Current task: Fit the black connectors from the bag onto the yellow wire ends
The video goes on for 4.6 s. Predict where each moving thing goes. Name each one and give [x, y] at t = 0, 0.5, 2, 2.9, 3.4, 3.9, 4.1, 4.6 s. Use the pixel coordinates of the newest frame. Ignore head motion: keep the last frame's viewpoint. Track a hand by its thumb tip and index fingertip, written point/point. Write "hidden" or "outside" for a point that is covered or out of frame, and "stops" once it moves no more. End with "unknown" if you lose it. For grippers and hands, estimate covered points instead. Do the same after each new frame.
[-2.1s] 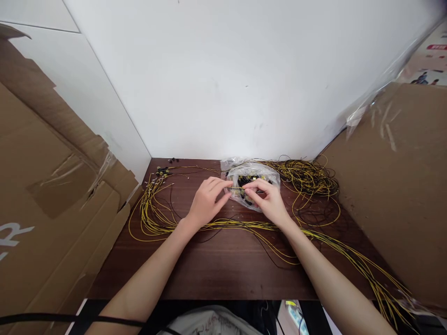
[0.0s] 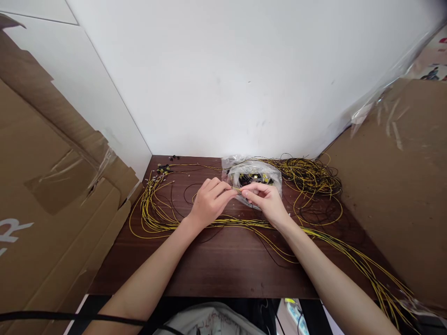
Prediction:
thin yellow wire: [238, 191] [231, 184] [240, 184] [239, 189] [239, 189] [239, 191] [238, 189] [234, 188]
left hand: [234, 195]/[236, 194] [204, 172]/[204, 172] [226, 187]/[233, 174] [226, 189]/[231, 188] [228, 188]/[233, 188] [233, 192]/[236, 192] [227, 186]/[229, 187] [213, 177]/[216, 179]
right hand: [243, 192]/[240, 192] [253, 186]/[251, 186] [252, 187]/[250, 186] [248, 191]/[247, 192] [247, 191]/[247, 192] [245, 192]/[244, 194] [246, 191]/[247, 194] [251, 187]/[252, 189]

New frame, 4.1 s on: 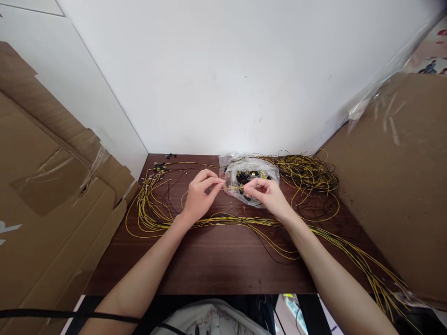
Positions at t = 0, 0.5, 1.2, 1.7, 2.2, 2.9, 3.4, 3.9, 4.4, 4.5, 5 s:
left hand: [224, 184]/[226, 185] [210, 175]/[212, 177] [234, 197]/[237, 191] [234, 196]/[238, 195] [231, 192]/[235, 191] [231, 192]/[233, 192] [211, 175]/[211, 179] [192, 169]/[192, 172] [217, 182]/[221, 176] [230, 191]/[233, 185] [232, 190]/[234, 192]

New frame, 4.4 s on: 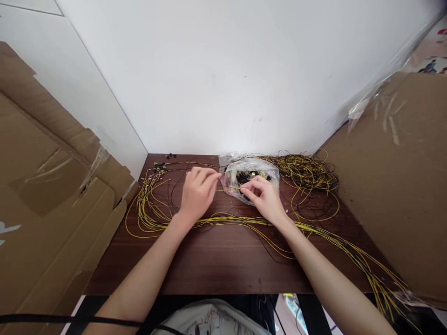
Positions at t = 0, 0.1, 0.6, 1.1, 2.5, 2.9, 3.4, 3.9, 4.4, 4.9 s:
left hand: [217, 182]/[221, 176] [230, 191]/[233, 185] [232, 190]/[234, 192] [229, 186]/[230, 189] [231, 190]/[235, 191] [232, 193]/[235, 188] [229, 187]/[232, 185] [233, 191]/[235, 191] [232, 191]/[234, 193] [233, 191]/[234, 189]
right hand: [243, 189]/[241, 191] [241, 190]/[238, 192] [241, 190]/[240, 189] [240, 192]/[241, 184] [236, 192]/[234, 190] [237, 190]/[237, 189] [240, 187]/[239, 187] [230, 197]/[229, 198] [234, 195]/[232, 193] [238, 190]/[237, 192]

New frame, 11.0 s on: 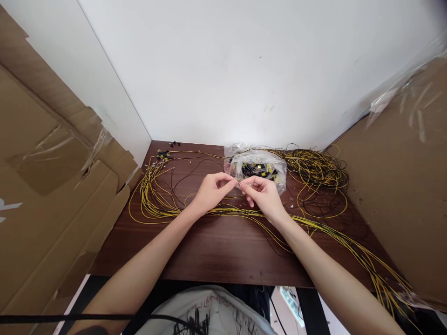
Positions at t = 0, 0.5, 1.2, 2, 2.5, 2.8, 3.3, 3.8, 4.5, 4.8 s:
thin yellow wire: [237, 182] [238, 184] [237, 185] [239, 181] [241, 180] [243, 180] [245, 177] [249, 186] [239, 193] [239, 193]
left hand: [236, 182]/[238, 185] [238, 184]/[238, 187] [237, 185]/[235, 189] [237, 182]/[240, 184] [237, 183]/[243, 182] [238, 184]/[245, 182] [239, 186]/[244, 177] [242, 191]/[246, 194] [236, 193]/[235, 195] [236, 193]/[235, 194]
right hand: [241, 185]/[241, 188] [240, 187]/[240, 189] [239, 188]/[237, 188] [242, 182]/[241, 187] [244, 181]/[243, 185] [244, 180]/[243, 185] [253, 174]/[252, 177] [278, 161]/[279, 166] [265, 168]/[267, 171] [259, 172]/[260, 177]

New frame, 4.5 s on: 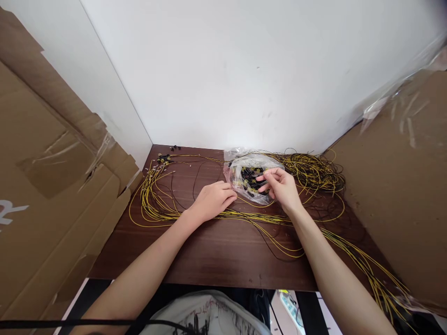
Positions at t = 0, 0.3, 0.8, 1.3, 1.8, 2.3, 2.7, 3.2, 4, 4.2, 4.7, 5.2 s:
thin yellow wire: [239, 196] [238, 196] [237, 186] stops
small black connector: hidden [257, 182] [246, 184] [238, 182] [240, 184] stops
left hand: [236, 197]/[235, 199] [235, 196]/[235, 197] [238, 190]/[243, 187] [237, 185]/[239, 183] [237, 188]/[241, 183] [237, 189]/[241, 186] [237, 190]/[240, 186] [239, 192]/[239, 191] [238, 189]/[239, 185] stops
right hand: [264, 172]/[266, 175] [258, 176]/[259, 180] [260, 175]/[259, 177] [252, 181]/[249, 183] [242, 187]/[241, 191] [241, 188]/[242, 193] [241, 188]/[241, 190] [241, 191]/[245, 187] [243, 186]/[242, 190] stops

